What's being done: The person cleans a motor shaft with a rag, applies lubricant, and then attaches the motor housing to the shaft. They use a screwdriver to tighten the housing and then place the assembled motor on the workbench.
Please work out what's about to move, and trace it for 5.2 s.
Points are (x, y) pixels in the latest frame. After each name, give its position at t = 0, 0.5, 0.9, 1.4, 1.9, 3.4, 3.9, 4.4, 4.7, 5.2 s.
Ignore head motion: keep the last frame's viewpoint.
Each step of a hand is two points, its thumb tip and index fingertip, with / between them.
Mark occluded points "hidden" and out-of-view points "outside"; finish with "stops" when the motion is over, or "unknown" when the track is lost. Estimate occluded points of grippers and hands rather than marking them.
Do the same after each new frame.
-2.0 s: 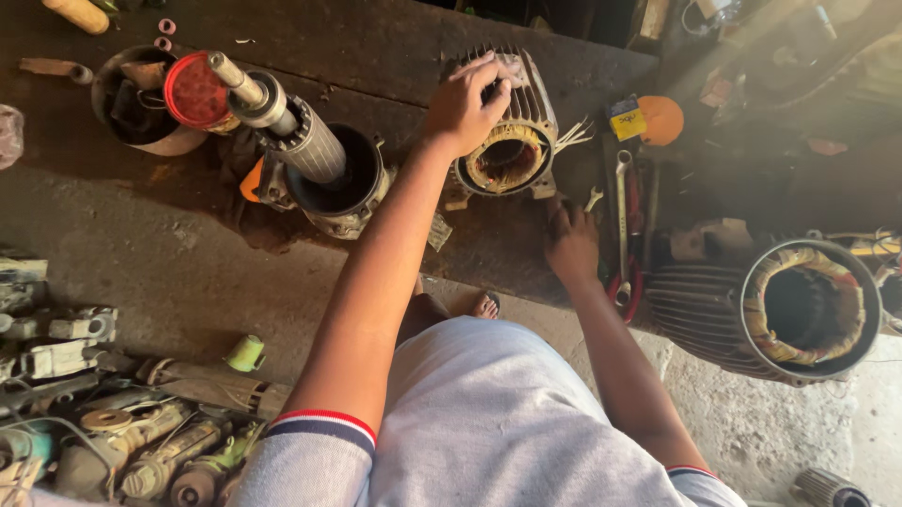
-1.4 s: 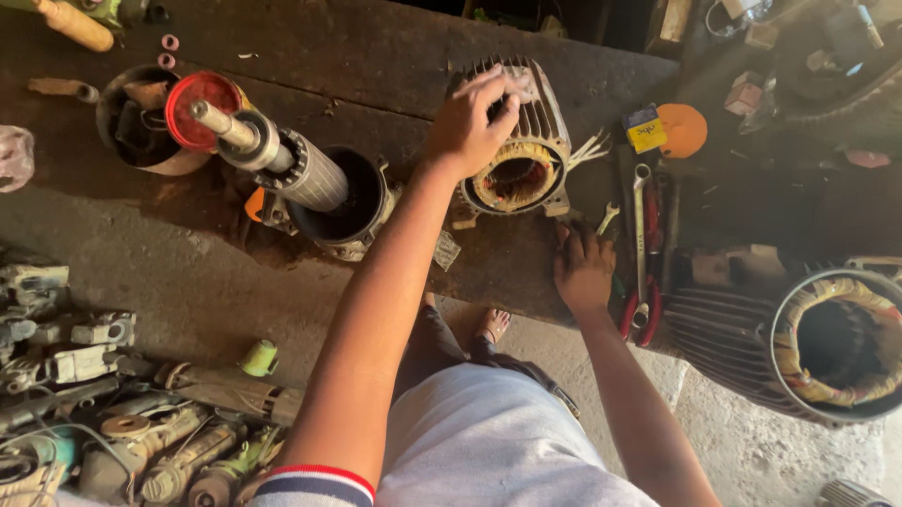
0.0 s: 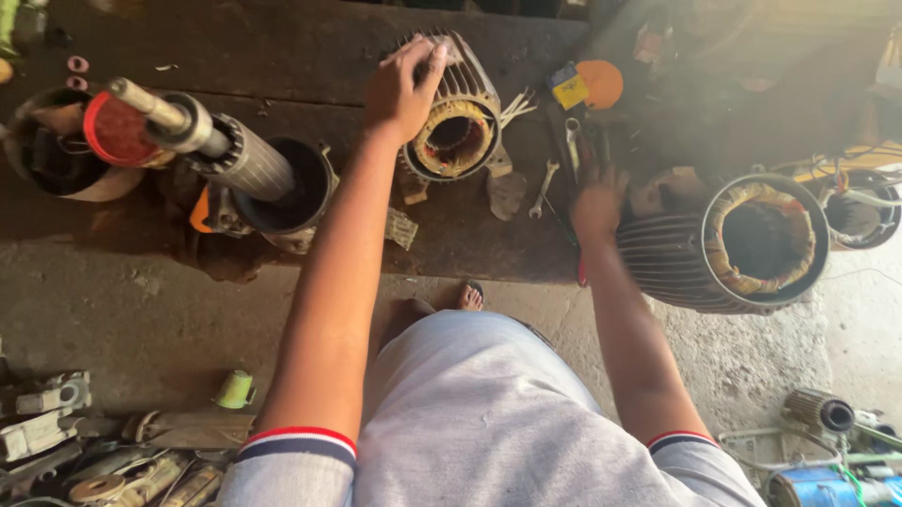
small finned motor housing: (448, 108) (445, 116) (450, 125) (459, 145) (467, 141) (462, 140) stops
red-handled screwdriver: hidden (598, 164) (586, 195) (522, 279) (507, 280) (497, 281) (504, 284) (503, 281) (510, 269) (501, 265)
left hand: (441, 49)/(441, 49) (441, 74)/(448, 65) (470, 135)/(472, 130) (491, 112)/(478, 77) (490, 109)/(458, 53) (469, 97)/(460, 63) stops
right hand: (582, 190)/(595, 161) (579, 166)/(587, 160) (587, 228)/(583, 222) (531, 313)/(533, 281) (506, 309)/(518, 282) (501, 310)/(507, 285) (507, 313)/(513, 288) (508, 310)/(512, 286) (518, 305)/(520, 278) (504, 311)/(508, 282)

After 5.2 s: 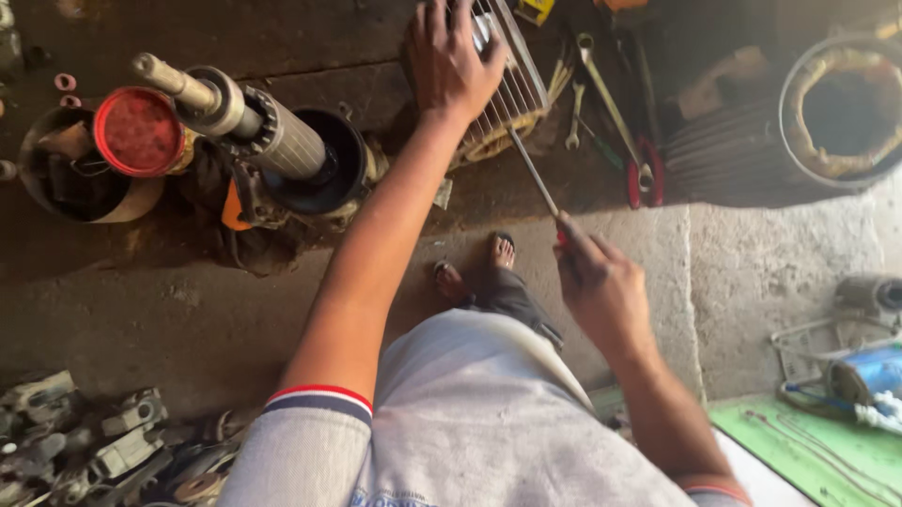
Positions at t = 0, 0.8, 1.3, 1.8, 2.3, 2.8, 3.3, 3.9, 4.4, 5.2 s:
red-handled screwdriver: (555, 213) (559, 207) (574, 194) (571, 189) (559, 218) (555, 210) (540, 213) (531, 229) (534, 227) (543, 213)
left hand: (490, 37)/outside (492, 37)/outside (497, 39)/outside (519, 40)/(493, 1) (535, 76)/(515, 30) (540, 76)/(534, 57) (558, 95)/(550, 67) stops
right hand: (561, 261)/(561, 230) (559, 245)/(559, 217) (586, 216)/(584, 187) (582, 225)/(578, 190) (569, 238)/(564, 216) (563, 233)/(558, 208) (540, 234)/(542, 213) (532, 254)/(535, 228) (538, 253)/(539, 231) (548, 236)/(545, 212)

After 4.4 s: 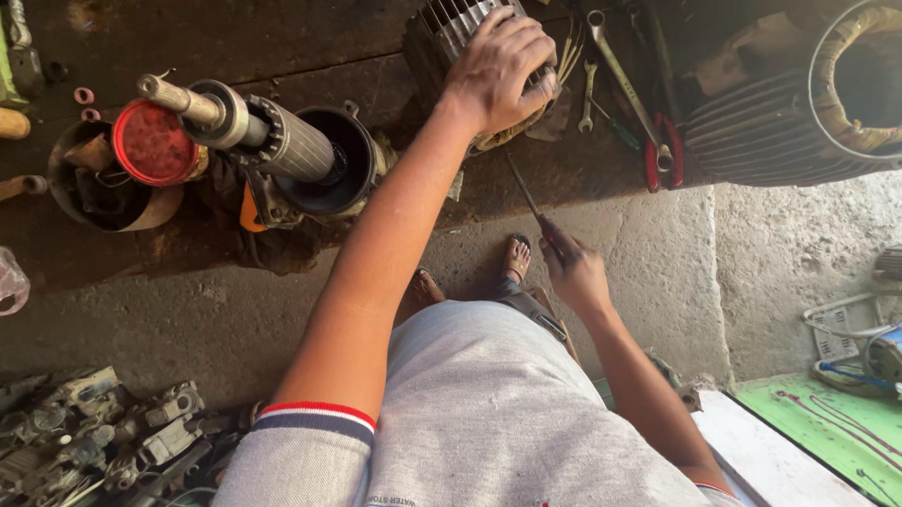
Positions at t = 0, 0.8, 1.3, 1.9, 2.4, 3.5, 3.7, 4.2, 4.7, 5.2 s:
red-handled screwdriver: (540, 218) (549, 202) (578, 164) (548, 209) (553, 206) (544, 205) (548, 198) (554, 192) (569, 186) (551, 193)
right hand: (546, 245)/(546, 222) (556, 227)/(551, 202) (579, 175)/(573, 166) (553, 237)/(552, 212) (556, 232)/(555, 205) (549, 232)/(547, 209) (552, 224)/(551, 197) (557, 211)/(553, 184) (566, 196)/(558, 167) (551, 207)/(548, 171)

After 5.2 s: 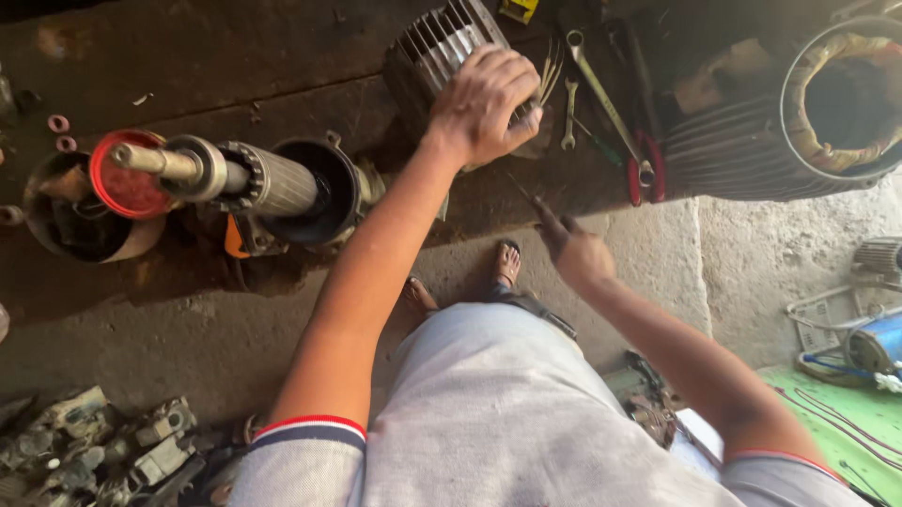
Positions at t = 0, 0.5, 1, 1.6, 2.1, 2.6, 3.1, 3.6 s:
red-handled screwdriver: (540, 210) (514, 225) (513, 226) (517, 223) (548, 210) (550, 198) (540, 217) (610, 199)
left hand: (540, 105)/(531, 78) (532, 104)/(525, 85) (538, 104)/(531, 82) (534, 103)/(529, 82) (522, 97)/(519, 83) (524, 90)/(517, 77) (522, 90)/(519, 81) (512, 77)/(495, 52)
right hand: (540, 225)/(536, 188) (518, 231)/(510, 218) (519, 227)/(514, 202) (523, 225)/(518, 204) (554, 216)/(544, 202) (549, 212)/(541, 191) (538, 211)/(530, 190) (593, 220)/(600, 183)

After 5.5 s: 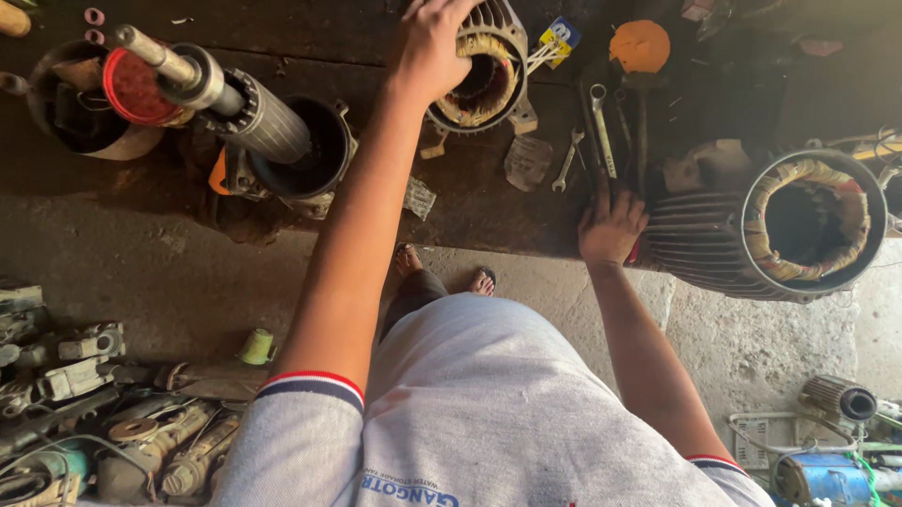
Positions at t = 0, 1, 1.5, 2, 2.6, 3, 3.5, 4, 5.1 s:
small finned motor housing: (472, 65) (467, 91) (466, 94) (466, 94) (466, 94) (466, 94) (474, 83) (474, 81) (478, 87)
rotor shaft with pump casing: (286, 138) (286, 138) (286, 138) (302, 142) (316, 130) (311, 123) (311, 123) (311, 123) (315, 130)
worn sandpaper piece: (527, 162) (527, 162) (527, 162) (527, 162) (527, 162) (530, 155) (533, 166) (649, 72) (649, 72)
left hand: (459, 48)/outside (472, 132)/(509, 95) (392, 242)/(399, 226) (241, 161)/(208, 145) (257, 183)/(239, 171) (367, 206)/(351, 202) (490, 112)/(526, 70) (488, 109)/(528, 60) (263, 204)/(274, 205)
right hand: (591, 205)/(604, 169) (589, 195)/(603, 164) (591, 190)/(605, 161) (586, 188)/(610, 164) (498, 198)/(516, 172) (534, 159)/(559, 155) (547, 161)/(556, 155) (606, 125)/(606, 118) (326, 255)/(334, 211)

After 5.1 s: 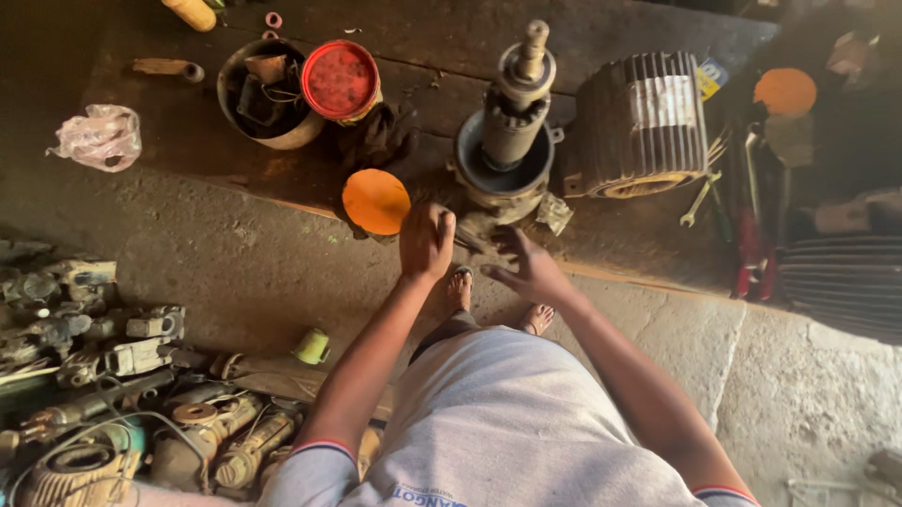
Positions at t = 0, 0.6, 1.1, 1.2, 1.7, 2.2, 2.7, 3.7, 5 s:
small finned motor housing: (637, 124) (637, 124) (637, 124) (637, 124) (637, 124) (637, 124) (637, 124) (637, 124) (687, 117)
rotor shaft with pump casing: (505, 152) (527, 170) (535, 194) (528, 197) (562, 305) (626, 384) (668, 350) (688, 238) (727, 196)
left hand: (449, 211)/(445, 215) (500, 100)/(519, 102) (500, 141)/(526, 135) (488, 151)/(514, 150) (525, 266)/(542, 270) (597, 372)/(609, 368) (620, 316)/(650, 339) (625, 209)/(679, 234) (745, 43)/(758, 49)
right hand: (491, 268)/(504, 228) (503, 271)/(530, 249) (556, 267)/(566, 263) (555, 274)/(566, 269) (613, 418)/(628, 409) outside (729, 483)/(764, 462) (765, 294)/(793, 295) (837, 238)/(836, 237)

